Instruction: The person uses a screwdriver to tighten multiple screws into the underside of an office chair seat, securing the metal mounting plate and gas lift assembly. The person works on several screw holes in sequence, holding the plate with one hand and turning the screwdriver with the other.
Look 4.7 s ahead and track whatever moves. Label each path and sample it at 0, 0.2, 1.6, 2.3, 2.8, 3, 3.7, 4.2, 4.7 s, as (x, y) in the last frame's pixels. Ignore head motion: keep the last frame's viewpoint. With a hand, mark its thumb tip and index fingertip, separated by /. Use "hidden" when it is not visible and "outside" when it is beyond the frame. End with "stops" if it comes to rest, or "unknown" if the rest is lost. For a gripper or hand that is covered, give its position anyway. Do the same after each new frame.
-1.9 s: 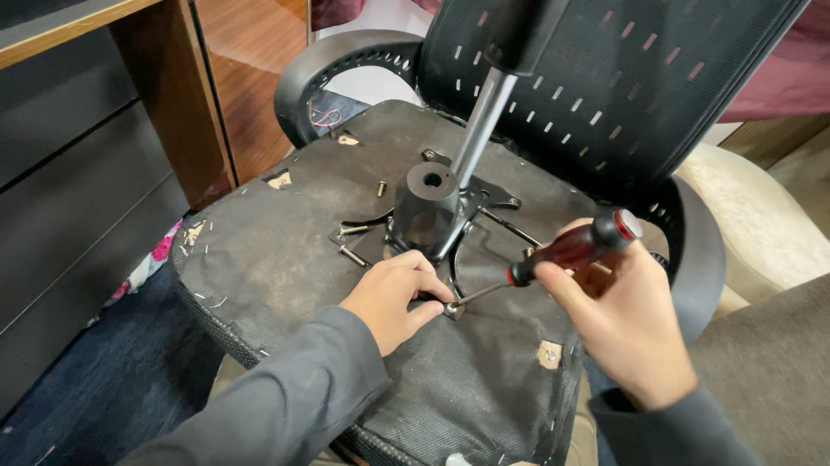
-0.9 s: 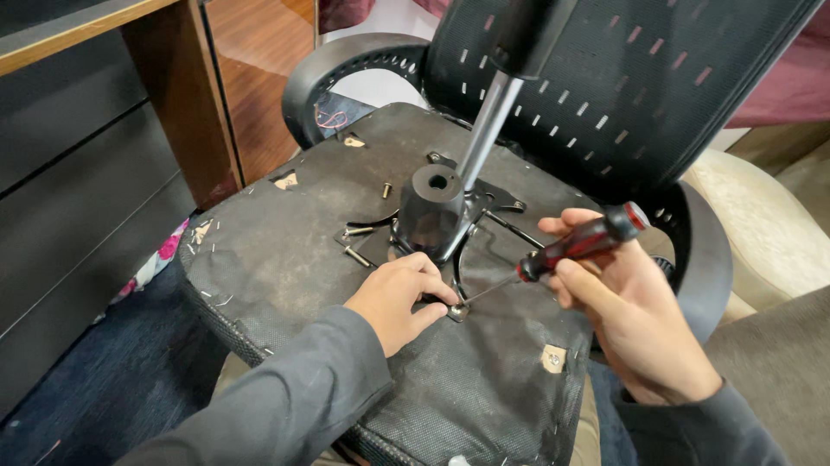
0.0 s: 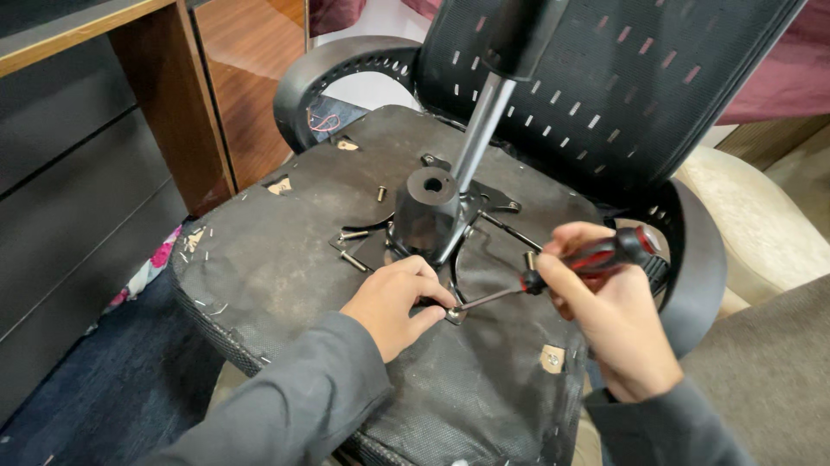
red and black screwdriver: (571, 267) (573, 268) (554, 246) (544, 250) (553, 259) (562, 279) (563, 262) (559, 256) (566, 260)
right hand: (543, 265)/(554, 238) (558, 280)/(567, 235) (554, 251)/(556, 215) (527, 267)/(532, 225) (532, 260)/(558, 244) (537, 272)/(548, 230) (540, 273)/(547, 249) (544, 275)/(554, 250) (545, 265)/(558, 247)

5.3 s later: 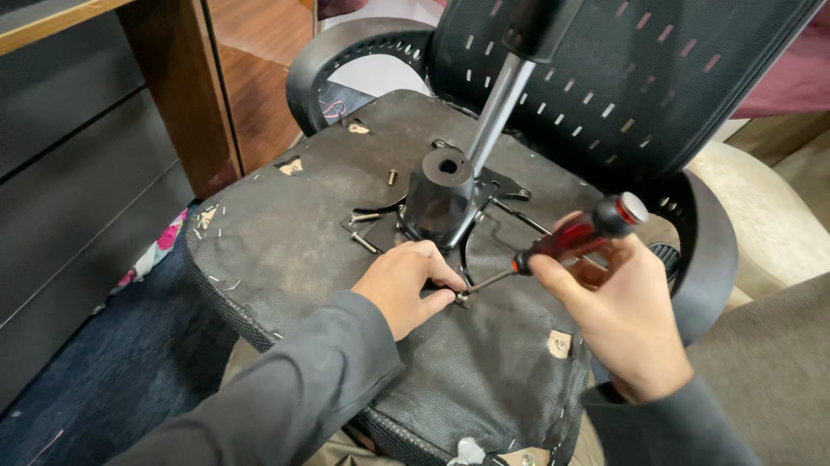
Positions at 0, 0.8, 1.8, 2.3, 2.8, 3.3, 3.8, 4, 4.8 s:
red and black screwdriver: (564, 245) (570, 251) (574, 265) (569, 254) (579, 260) (569, 273) (570, 242) (567, 241) (568, 253)
right hand: (544, 270)/(554, 244) (543, 262)/(556, 243) (534, 266)/(560, 257) (544, 279)/(562, 252) (548, 258)/(571, 244) (541, 282)/(563, 246) (549, 250)/(557, 236) (560, 245)/(571, 221) (556, 264)/(576, 240)

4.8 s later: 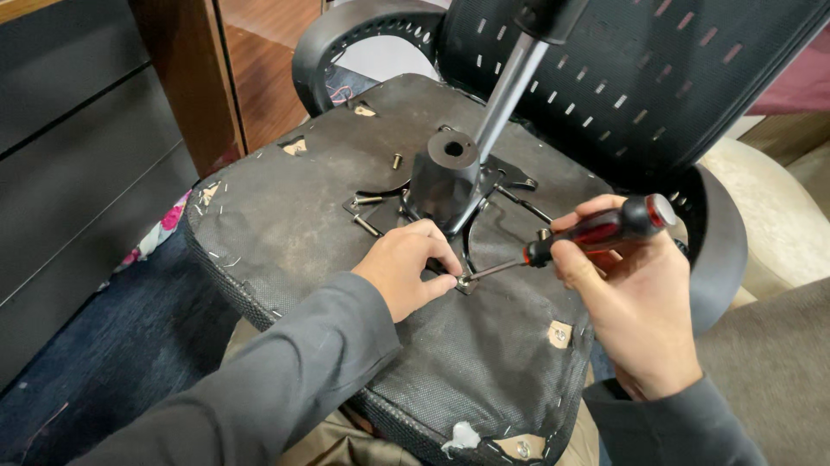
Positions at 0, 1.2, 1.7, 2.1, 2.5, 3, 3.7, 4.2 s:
red and black screwdriver: (577, 239) (582, 241) (588, 249) (594, 256) (657, 285) (579, 317) (601, 294) (603, 247)
left hand: (452, 282)/(454, 274) (452, 281)/(454, 273) (452, 282)/(455, 277) (455, 284)/(466, 273) (455, 284)/(460, 280) (403, 240)/(404, 234) (427, 275)/(429, 270) (480, 288)/(482, 286)
right hand: (565, 250)/(586, 226) (549, 246)/(567, 229) (576, 237)/(580, 228) (585, 236)/(584, 241) (612, 262)/(621, 276) (547, 327)/(566, 319) (572, 306)/(579, 282) (583, 261)/(598, 225)

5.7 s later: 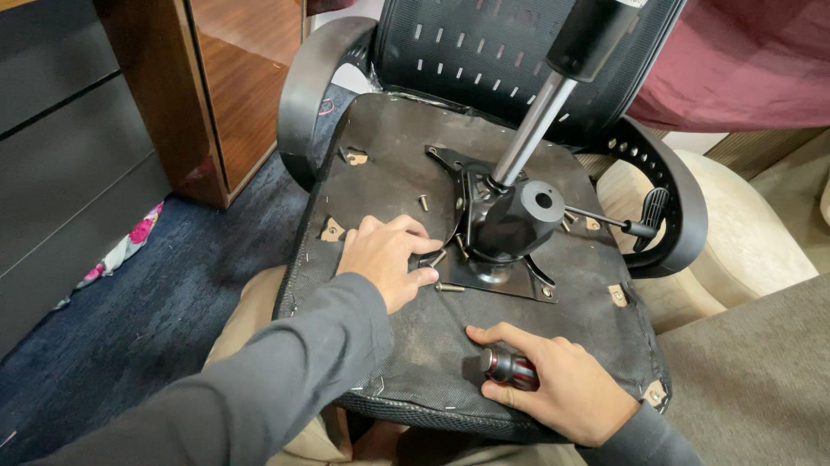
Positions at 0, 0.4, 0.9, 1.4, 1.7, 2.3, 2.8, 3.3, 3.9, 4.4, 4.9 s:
red and black screwdriver: (521, 371) (518, 372) (520, 374) (511, 294) (518, 292) (514, 298) (529, 297) (593, 224) (550, 231) (538, 226) (533, 223)
silver screw: (437, 259) (437, 259) (437, 259) (437, 259) (445, 258) (451, 250) (441, 265) (443, 269) (446, 267) (448, 274) (452, 277)
long silver bolt: (450, 287) (450, 287) (450, 287) (450, 287) (450, 287) (487, 294) (502, 294) (515, 300) stops
left hand: (431, 277)/(437, 248) (434, 272)/(439, 247) (436, 273)/(441, 246) (438, 275)/(434, 269) (435, 267)/(435, 260) (447, 250)/(444, 248) (438, 249)/(436, 247) (439, 258)/(439, 259) (438, 266)/(435, 259) (438, 265)/(440, 257) (429, 262)/(440, 255)
right hand: (485, 392)/(469, 330) (484, 390)/(468, 329) (489, 393)/(473, 334) (487, 304)/(507, 287) (493, 298)/(514, 282) (488, 298)/(500, 283) (502, 296)/(515, 280) (592, 217)/(589, 205) (576, 217)/(565, 211) (534, 230)/(558, 200) (525, 214)/(552, 194)

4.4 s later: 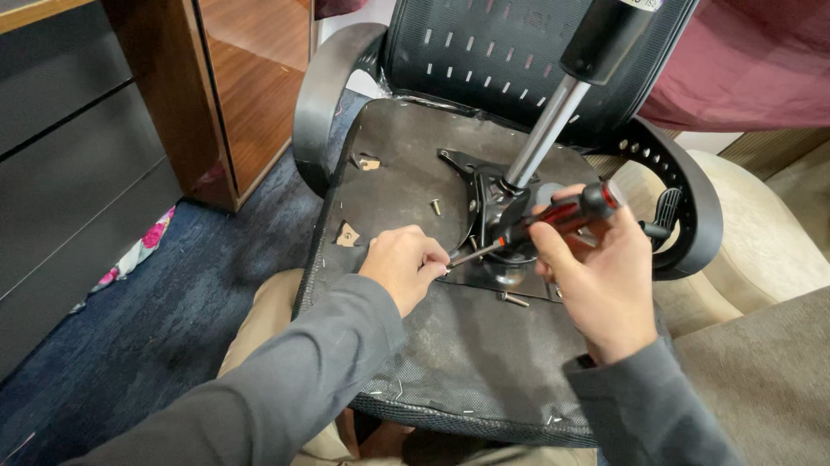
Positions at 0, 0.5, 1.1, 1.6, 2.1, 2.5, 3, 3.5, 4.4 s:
red and black screwdriver: (538, 225) (534, 223) (534, 239) (517, 209) (531, 224) (532, 223) (533, 231) (527, 217) (533, 222)
right hand: (534, 230)/(559, 200) (526, 214)/(553, 194) (514, 244)/(531, 211) (505, 224)/(516, 196) (508, 233)/(532, 210) (502, 220)/(516, 214) (506, 232)/(545, 189) (510, 232)/(535, 201) (501, 215)/(538, 200)

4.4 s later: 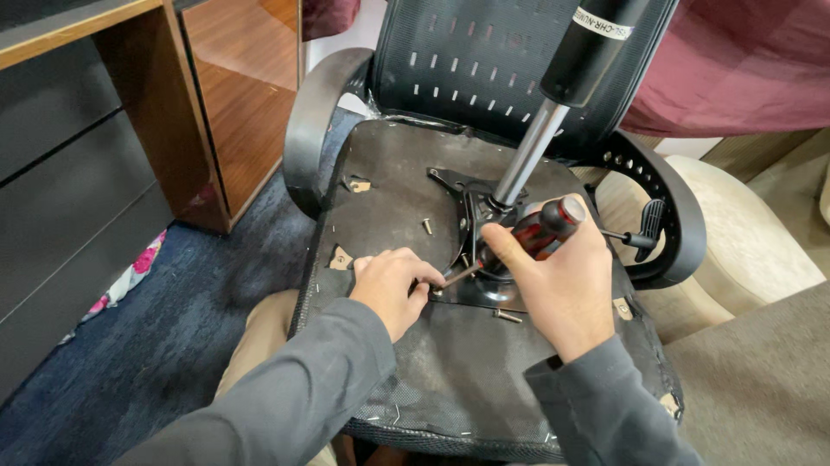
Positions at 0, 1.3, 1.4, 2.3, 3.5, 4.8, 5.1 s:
red and black screwdriver: (521, 239) (522, 253) (523, 257) (526, 241) (513, 234) (517, 235) (525, 240)
left hand: (424, 287)/(438, 286) (422, 289)/(435, 290) (423, 289)/(436, 290) (424, 287)/(435, 287) (440, 293)/(438, 287) (421, 274)/(430, 272) (421, 277)/(433, 273)
right hand: (491, 233)/(526, 217) (494, 269)/(517, 241) (491, 263)/(518, 246) (492, 254)/(519, 226) (472, 245)/(497, 232) (503, 241)/(516, 209) (496, 237)/(540, 219)

